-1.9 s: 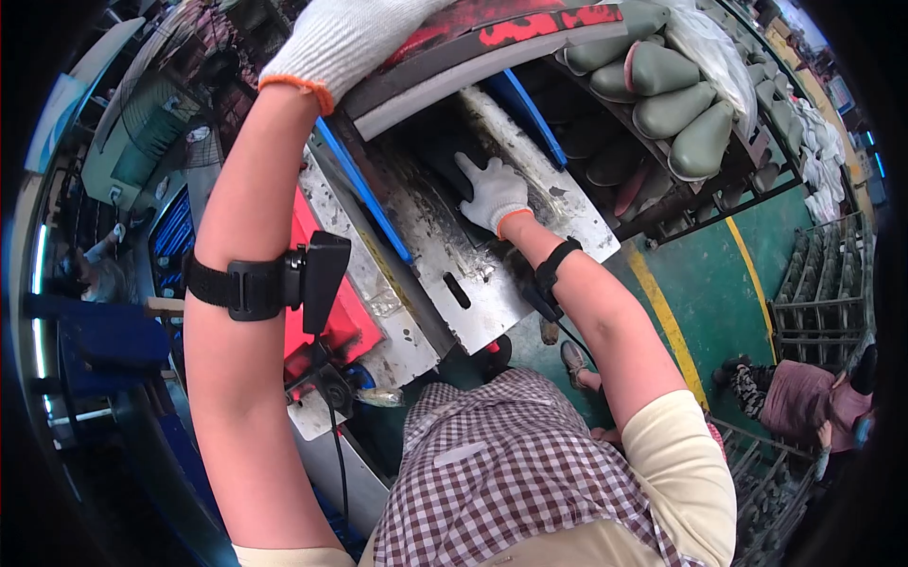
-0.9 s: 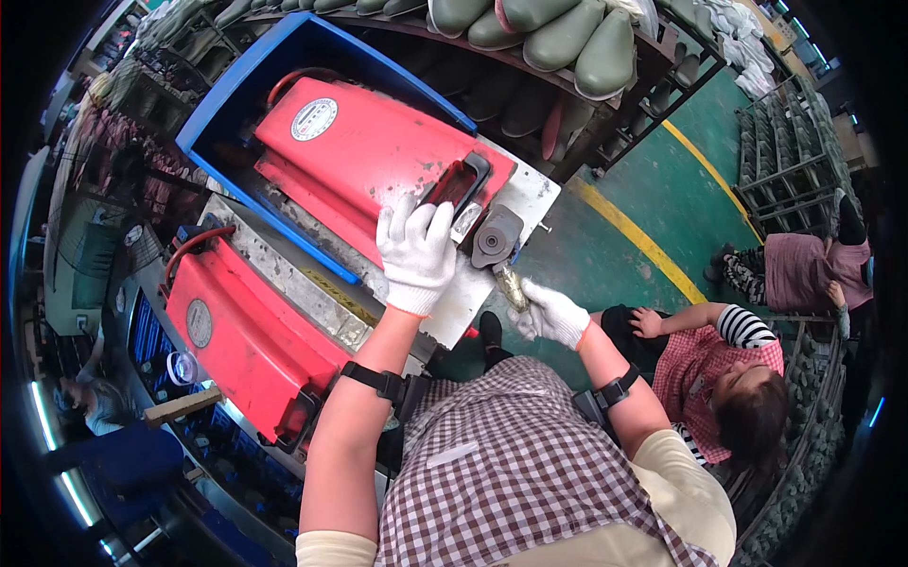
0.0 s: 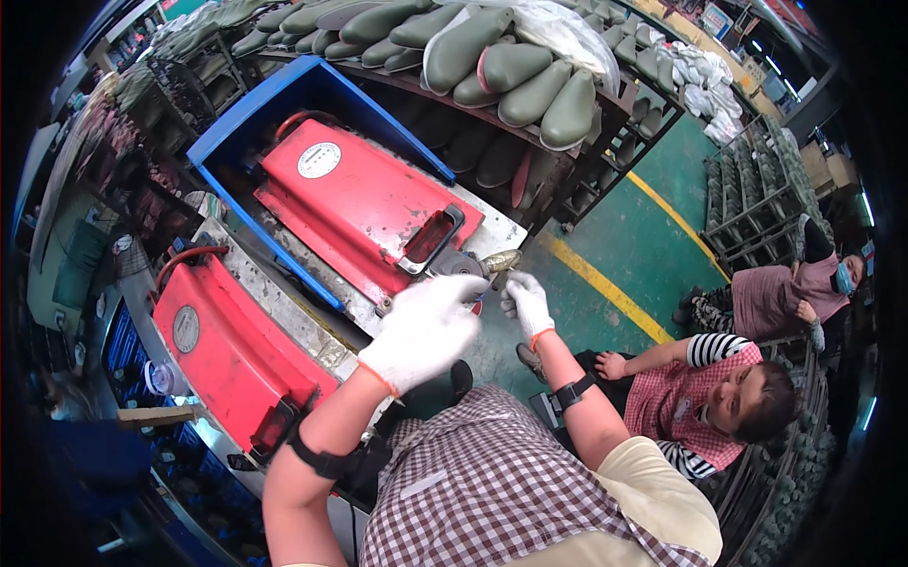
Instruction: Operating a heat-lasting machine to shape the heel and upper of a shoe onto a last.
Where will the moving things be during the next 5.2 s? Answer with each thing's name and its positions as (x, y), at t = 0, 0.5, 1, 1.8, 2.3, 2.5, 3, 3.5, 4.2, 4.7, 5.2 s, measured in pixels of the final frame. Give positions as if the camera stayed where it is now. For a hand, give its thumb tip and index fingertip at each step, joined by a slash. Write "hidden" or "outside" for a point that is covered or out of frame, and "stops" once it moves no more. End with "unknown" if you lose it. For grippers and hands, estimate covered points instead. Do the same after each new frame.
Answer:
cam latch with taped lever: (336, 441) (336, 441) (336, 441) (329, 434) (324, 437) (324, 437) (321, 436) (325, 432) (345, 420) (348, 429) (337, 451)
left hand: (466, 322)/(477, 285) (571, 478)/(577, 450) (282, 405)/(276, 403) (313, 403)/(305, 412) (309, 402)/(302, 408) (309, 403)/(298, 408) (307, 402)/(294, 411) (311, 404)/(299, 413) (320, 396)/(311, 401) (313, 398)/(305, 403) (171, 404)/(138, 384)
right hand: (509, 282)/(507, 275) (491, 297)/(487, 291) (377, 404)/(376, 391) (348, 442)/(350, 422) (344, 445)/(348, 428) (344, 447)/(347, 424) (341, 445)/(343, 423) (340, 449)/(341, 430) (360, 427)/(362, 411) (365, 494)/(385, 478) (267, 393)/(267, 356)

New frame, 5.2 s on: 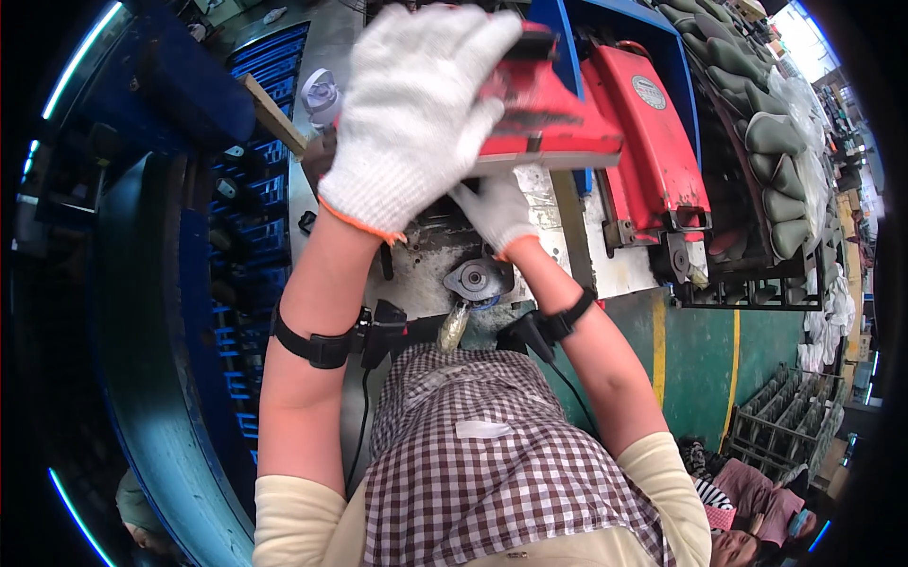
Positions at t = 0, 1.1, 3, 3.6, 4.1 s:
red press lid with black handle: (504, 106) (564, 19) hidden hidden hidden
black shoe on green last: (443, 213) (289, 344) (244, 316) (244, 316) hidden
black shoe on green last: hidden hidden (272, 454) (267, 411) (290, 370)
left hand: (490, 80)/(518, 21) (282, 335)/(280, 332) (258, 450)/(264, 442) (281, 421)/(274, 422) (292, 400)/(302, 380)
right hand: (449, 192)/(473, 165) (464, 267)/(460, 243) (483, 260)/(474, 250) (483, 260)/(473, 248) (447, 284)/(441, 268)

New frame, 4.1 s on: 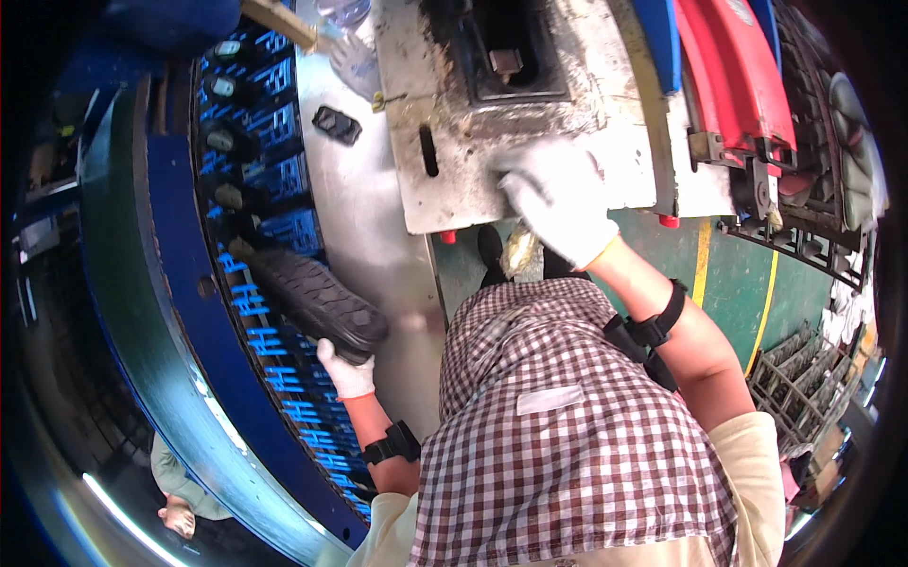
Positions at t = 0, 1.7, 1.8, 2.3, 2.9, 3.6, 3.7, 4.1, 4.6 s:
red press lid with black handle: hidden (522, 2) (511, 5) (505, 11) (512, 11) (516, 5) stops
cam latch with taped lever: (766, 198) (766, 198) (766, 198) (766, 198) (766, 198) (750, 192) stops
cam latch with taped lever: (521, 227) (521, 227) (521, 227) (541, 203) (581, 207) stops
left hand: (319, 336)/(329, 309) (600, 104)/(566, 88) (582, 133)/(555, 116) (572, 140)/(549, 125) (566, 138)/(541, 122) (553, 141)/(524, 124) (550, 142)/(522, 125) stops
right hand: (508, 190)/(499, 169) (588, 236)/(583, 239) (568, 242)/(561, 241) (523, 243)/(485, 242) (691, 190)/(690, 183) (760, 176)/(754, 182) stops

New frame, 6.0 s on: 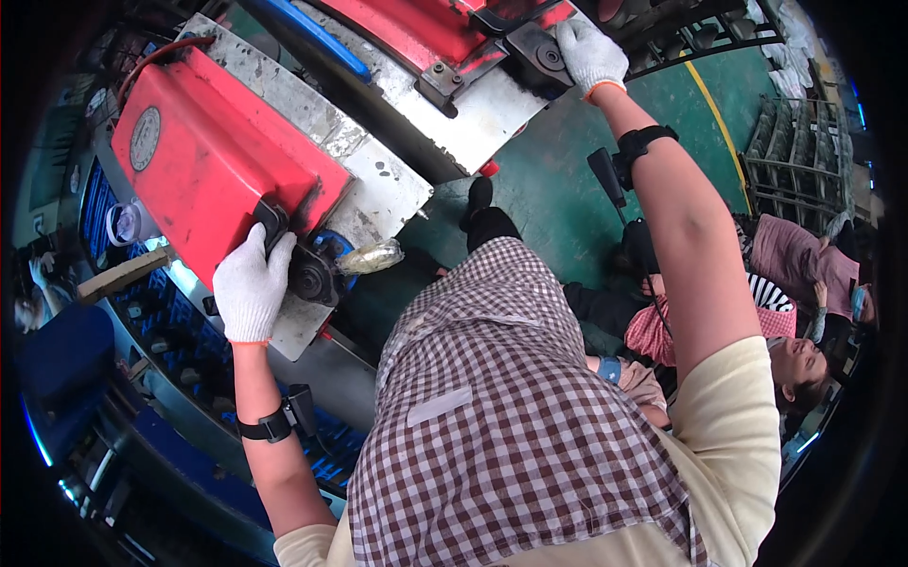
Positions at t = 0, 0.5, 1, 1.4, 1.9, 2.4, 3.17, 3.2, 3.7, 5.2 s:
red press lid with black handle: (433, 17) (433, 17) outside outside outside stops
red press lid with black handle: (210, 163) (191, 163) stops
cam latch with taped lever: (550, 54) (544, 60) (552, 77) stops
black shoe on green last: hidden hidden hidden hidden outside (345, 194) (304, 299) (305, 299) (293, 336) (255, 400)
left hand: (289, 237)/(271, 233) (322, 143)/(312, 120) (512, 53)/(535, 0) unknown
right hand: (562, 25)/(570, 35) (554, 32)/(555, 38) (551, 133)/(570, 132) (453, 12)/outside outside (464, 147)/(410, 152) (381, 212)/(354, 221) (379, 210)/(356, 219) (349, 250)/(335, 254) (338, 253)/(316, 235)

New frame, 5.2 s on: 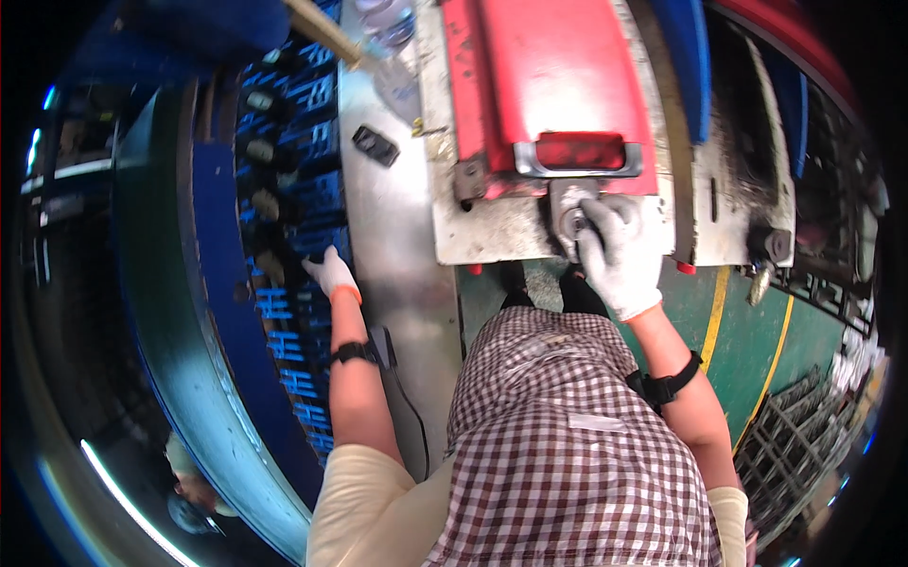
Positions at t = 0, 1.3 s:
left hand: (330, 248)/(302, 260) (360, 307)/(329, 316)
right hand: (587, 233)/(591, 204) (598, 241)/(611, 223)

